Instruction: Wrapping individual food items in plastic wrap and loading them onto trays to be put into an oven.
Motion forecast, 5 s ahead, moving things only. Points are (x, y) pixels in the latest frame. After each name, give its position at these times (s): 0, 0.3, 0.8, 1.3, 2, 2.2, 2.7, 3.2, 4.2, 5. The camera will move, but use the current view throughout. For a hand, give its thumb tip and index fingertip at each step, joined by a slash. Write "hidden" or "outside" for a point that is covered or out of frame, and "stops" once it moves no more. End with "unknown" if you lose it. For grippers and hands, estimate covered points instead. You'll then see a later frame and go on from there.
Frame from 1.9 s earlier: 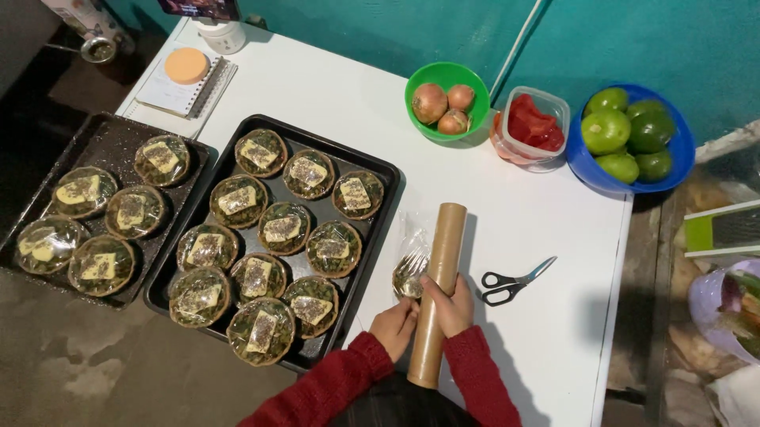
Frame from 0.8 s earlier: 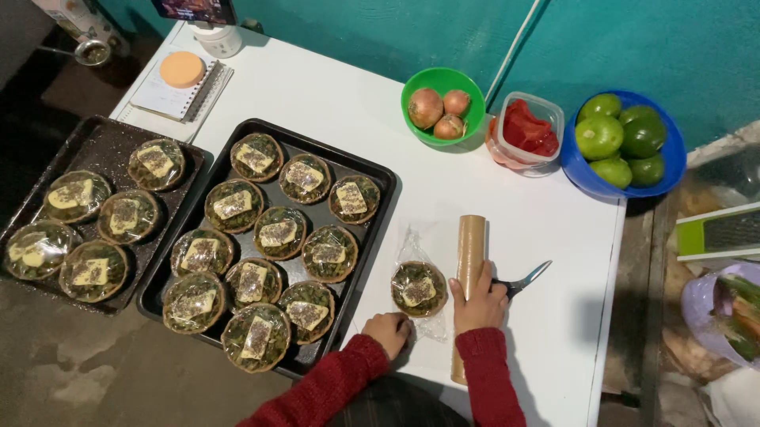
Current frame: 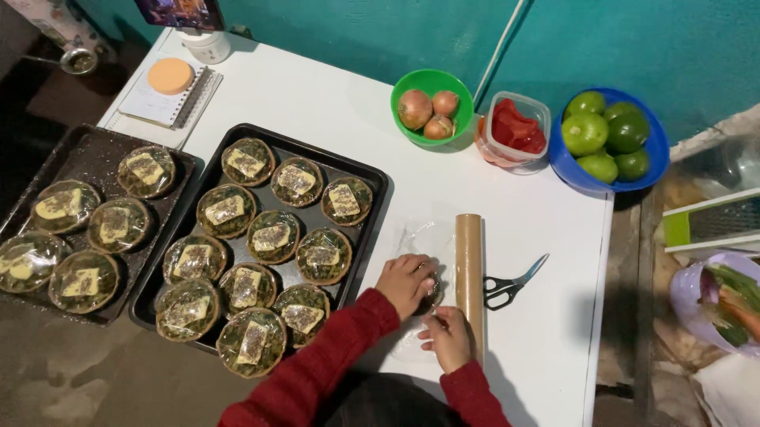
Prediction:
black-handled scissors: (515, 285) (515, 285) (515, 285) (515, 285) (517, 286) (516, 288) (525, 330) (485, 388) (418, 339) (377, 280)
cheese-topped vegetable tart: (425, 288) (423, 289) (422, 294) (433, 300) (424, 304) (426, 307) (421, 306) (420, 313) (362, 346) (351, 361)
left hand: (427, 279)/(430, 264) (422, 270)/(423, 261) (415, 263)/(411, 263) (397, 274)/(414, 277) (381, 282)/(411, 284) (382, 281)/(413, 284) (378, 276)/(412, 283) (374, 281)/(408, 282) (317, 317)/(351, 314) (310, 332)/(344, 326)
right hand: (429, 317)/(434, 311) (430, 320)/(421, 316) (435, 315)/(422, 314) (463, 305)/(449, 293) (498, 296)/(504, 303) (491, 293)/(504, 312) (526, 355)/(520, 350) (520, 403)/(490, 399) (428, 349)/(423, 360) (377, 288)/(380, 301)

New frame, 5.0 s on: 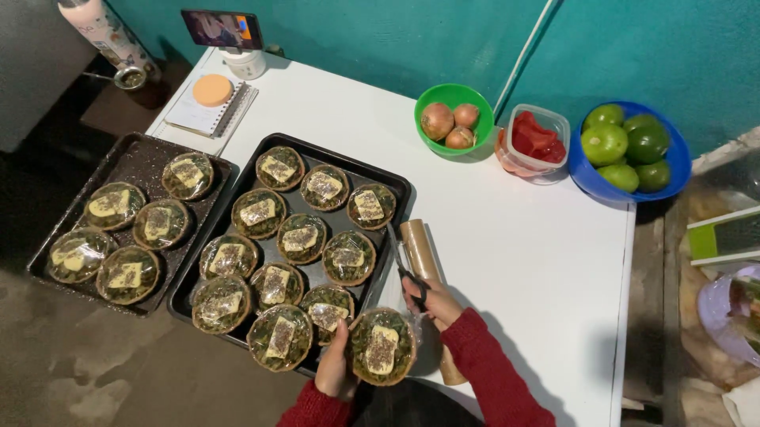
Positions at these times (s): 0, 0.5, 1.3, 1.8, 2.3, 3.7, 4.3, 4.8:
black-handled scissors: (405, 273) (489, 268) (511, 289) stops
cheese-topped vegetable tart: (381, 346) (378, 326) (417, 326) (395, 305) (408, 306) (345, 312) (134, 168) (180, 168)
left hand: (340, 321)/(372, 318) (332, 308)/(363, 303) (373, 296)/(407, 299) (346, 288)/(387, 283) (358, 298)/(390, 278) (301, 323)/(322, 302) (97, 162)/(114, 153) (162, 141)/(174, 141)
right hand: (404, 281)/(407, 295) (474, 287)/(491, 291) (429, 301)/(416, 276) (442, 310)/(421, 311) (453, 302)/(427, 291) (383, 305)/(364, 298) (355, 291)/(346, 298) unknown

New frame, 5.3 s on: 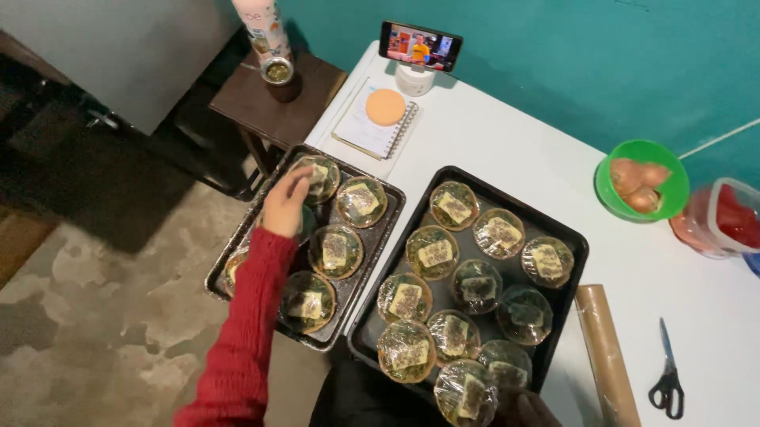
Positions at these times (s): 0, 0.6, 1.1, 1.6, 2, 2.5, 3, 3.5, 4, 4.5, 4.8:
roll of plastic wrap: (609, 365) (609, 371) (625, 404) outside outside (658, 362) (636, 314) (646, 307) stops
black-handled scissors: (669, 375) (669, 375) (669, 375) (669, 375) (669, 375) (682, 390) (656, 332) (668, 331) stops
left hand: (305, 181)/(309, 170) (493, 371)/(501, 366) outside/(646, 420) (623, 324)/(589, 298) outside (680, 421)/(631, 388) (649, 366)/(612, 332) (659, 421)/(628, 367) outside/(518, 418) (344, 369)/(340, 353) (350, 369)/(352, 349)
right hand: (525, 398)/(507, 389) outside/(635, 417) outside outside outside (665, 412)/(709, 408) (650, 343)/(670, 331) (676, 397)/(700, 384) (609, 405)/(605, 399) (561, 378)/(557, 362) (556, 359)/(549, 346)

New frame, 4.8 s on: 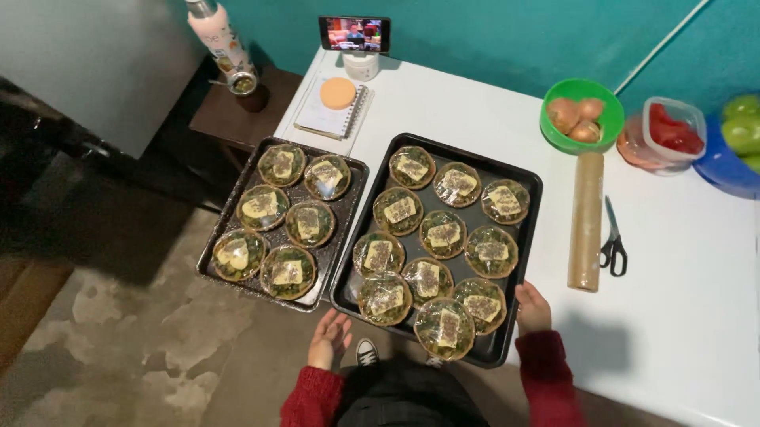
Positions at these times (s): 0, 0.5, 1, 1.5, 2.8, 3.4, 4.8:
large black baking tray of tarts: (437, 249) (437, 249) (437, 249) (450, 258) (296, 275) outside outside
left hand: (333, 325)/(334, 310) (353, 340)/(350, 334) (369, 348)/(362, 340) (413, 354)/(403, 340) (71, 387)/(101, 348) outside outside
right hand: (521, 287)/(515, 279) (522, 283)/(534, 280) (504, 251)/(505, 239) (493, 165)/(487, 168) (406, 129)/(401, 142) (80, 158)/(90, 171) outside

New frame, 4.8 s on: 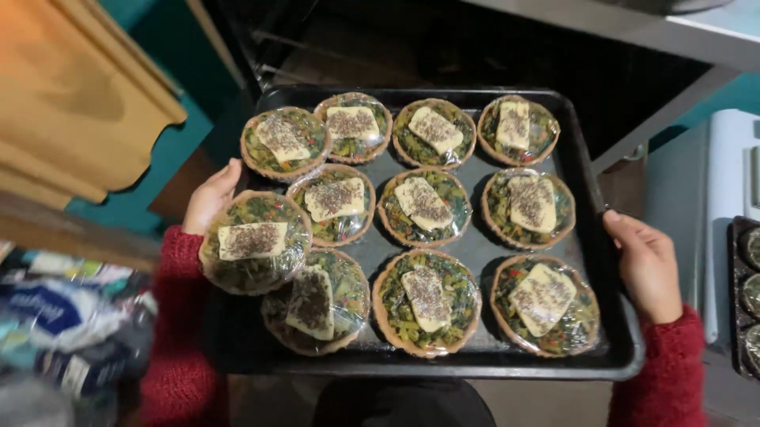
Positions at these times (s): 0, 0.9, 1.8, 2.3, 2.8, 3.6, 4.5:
large black baking tray of tarts: (422, 228) (436, 109) (436, 111) (439, 88) hidden hidden (454, 48)
left hand: (233, 159)/(259, 154) (356, 25)/(367, 34) (363, 37)/(368, 45) (354, 56)/(356, 63) (343, 41)/(343, 50) (378, 38)/(372, 46) (433, 233)/(446, 241)
right hand: (616, 218)/(603, 229) (565, 122)/(564, 131) (557, 136)/(560, 127) (568, 129)/(557, 128) (560, 131)/(564, 130) (560, 153)/(554, 147) (725, 384)/(713, 381)

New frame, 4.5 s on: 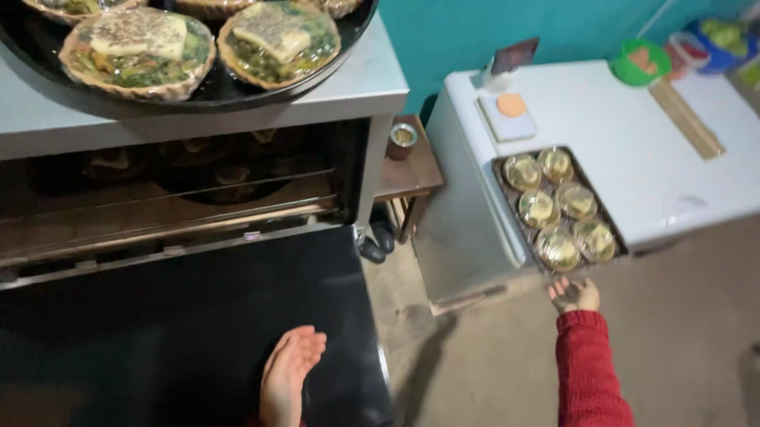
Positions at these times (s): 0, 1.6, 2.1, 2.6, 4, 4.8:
cheese-topped vegetable tart: (522, 171) hidden (111, 351) (38, 310) hidden hidden
small speckled baking tray of tarts: (558, 209) hidden (191, 409) (117, 369) (80, 231) (29, 216)
left hand: (291, 335)/(312, 329) (319, 400)/(339, 370) outside/(184, 382) outside/(75, 374) outside/(6, 215) outside

